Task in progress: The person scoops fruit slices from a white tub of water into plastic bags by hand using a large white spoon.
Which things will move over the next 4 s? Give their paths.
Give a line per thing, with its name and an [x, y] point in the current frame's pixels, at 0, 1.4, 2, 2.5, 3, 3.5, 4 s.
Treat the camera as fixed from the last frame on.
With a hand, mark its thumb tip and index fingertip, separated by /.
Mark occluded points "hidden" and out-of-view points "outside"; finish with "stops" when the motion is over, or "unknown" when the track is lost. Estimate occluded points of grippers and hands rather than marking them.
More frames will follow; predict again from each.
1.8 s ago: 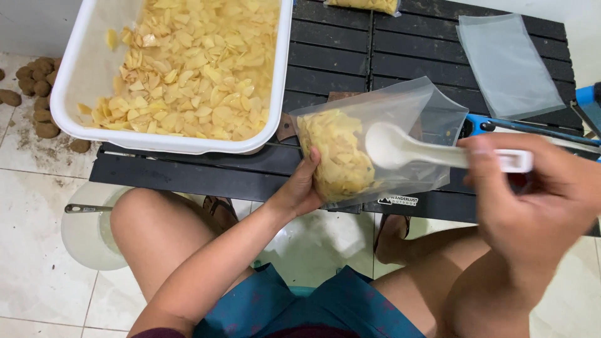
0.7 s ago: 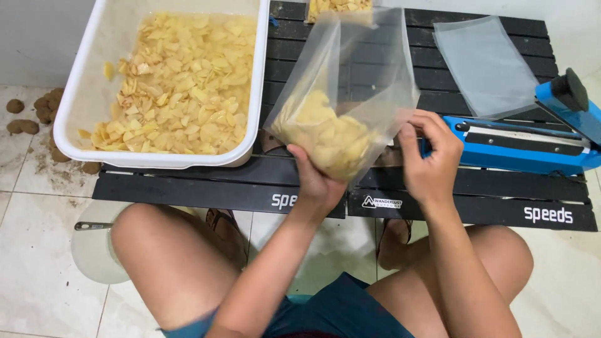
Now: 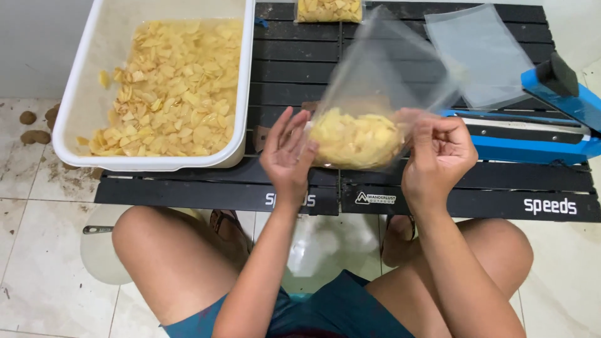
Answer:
clear plastic bag of fruit slices: [368, 117] [340, 128] [335, 125] [329, 123] [330, 124] [330, 127] [331, 137]
left hand: [319, 142]/[288, 109] [337, 171]/[321, 120] [332, 154]/[314, 122] [324, 148]/[311, 119] [310, 134]/[305, 122] [294, 122]/[297, 124] [286, 113]/[303, 116]
right hand: [423, 116]/[418, 129] [391, 117]/[388, 122] [387, 121]/[375, 120] [377, 118]/[368, 120] [369, 122]/[363, 121] [378, 122]/[368, 126] [386, 125]/[378, 130]

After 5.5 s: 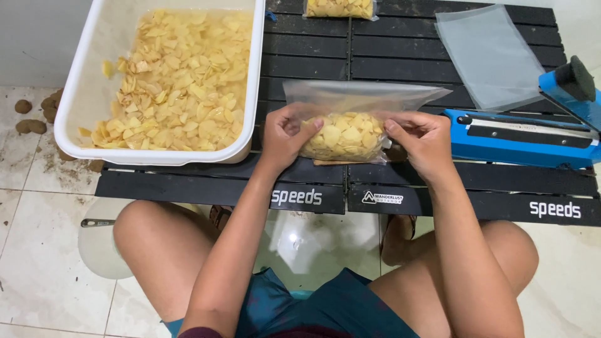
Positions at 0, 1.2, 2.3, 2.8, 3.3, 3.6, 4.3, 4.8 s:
clear plastic bag of fruit slices: [346, 123] [345, 131] [344, 142] [341, 141] [339, 139] [347, 140] [349, 132] [349, 133]
left hand: [323, 123]/[315, 115] [310, 105]/[315, 109] [313, 111]/[303, 123] [321, 145]/[313, 103] [316, 142]/[306, 131] [319, 138]/[310, 132] [324, 117]/[321, 116] [314, 112]/[318, 112]
right hand: [387, 124]/[386, 117] [376, 123]/[378, 113] [384, 140]/[378, 150] [390, 139]/[377, 158] [394, 149]/[382, 156] [395, 134]/[395, 133] [407, 111]/[409, 108] [405, 106]/[406, 108]

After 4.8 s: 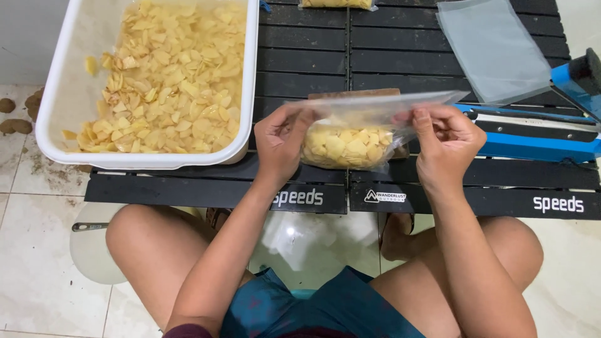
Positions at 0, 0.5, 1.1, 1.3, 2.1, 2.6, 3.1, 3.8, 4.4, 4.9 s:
large white plastic spoon: hidden hidden hidden hidden [511, 45] [457, 64] [435, 76] [410, 104] [418, 95] [397, 106]
left hand: [315, 110]/[319, 111] [333, 114]/[321, 107] [334, 110]/[322, 103] [336, 110]/[323, 104] [322, 120]/[318, 112] [313, 117]/[312, 106] [316, 117]/[312, 102] [311, 110]/[315, 97] [334, 193]/[338, 132] [336, 174]/[328, 127]
right hand: [411, 103]/[412, 106] [392, 111]/[411, 109] [427, 117]/[405, 105] [385, 144]/[397, 130] outside/[587, 23] [583, 37]/[536, 32] [513, 68]/[483, 53] [431, 81]/[424, 85] [448, 73]/[437, 75] [427, 77]/[418, 83]

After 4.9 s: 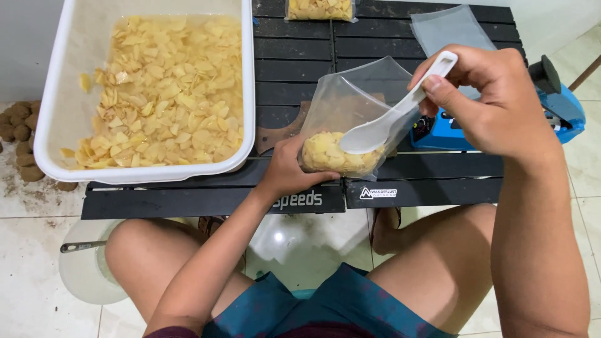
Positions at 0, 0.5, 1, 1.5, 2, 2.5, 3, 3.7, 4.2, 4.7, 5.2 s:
large white plastic spoon: [398, 112] [378, 117] [377, 115] [390, 90] [368, 107] [371, 110] [382, 107] [381, 115] [391, 105] [398, 95] [398, 101]
right hand: [424, 84]/[417, 90] [393, 91]/[389, 93] [392, 87]/[388, 90] [408, 72]/[402, 71] [383, 93]/[377, 88] [389, 96]/[381, 91] [399, 92]/[392, 91] [400, 101]/[394, 94] [408, 78]/[404, 79] [429, 60]/[419, 61] [423, 69]/[415, 72]

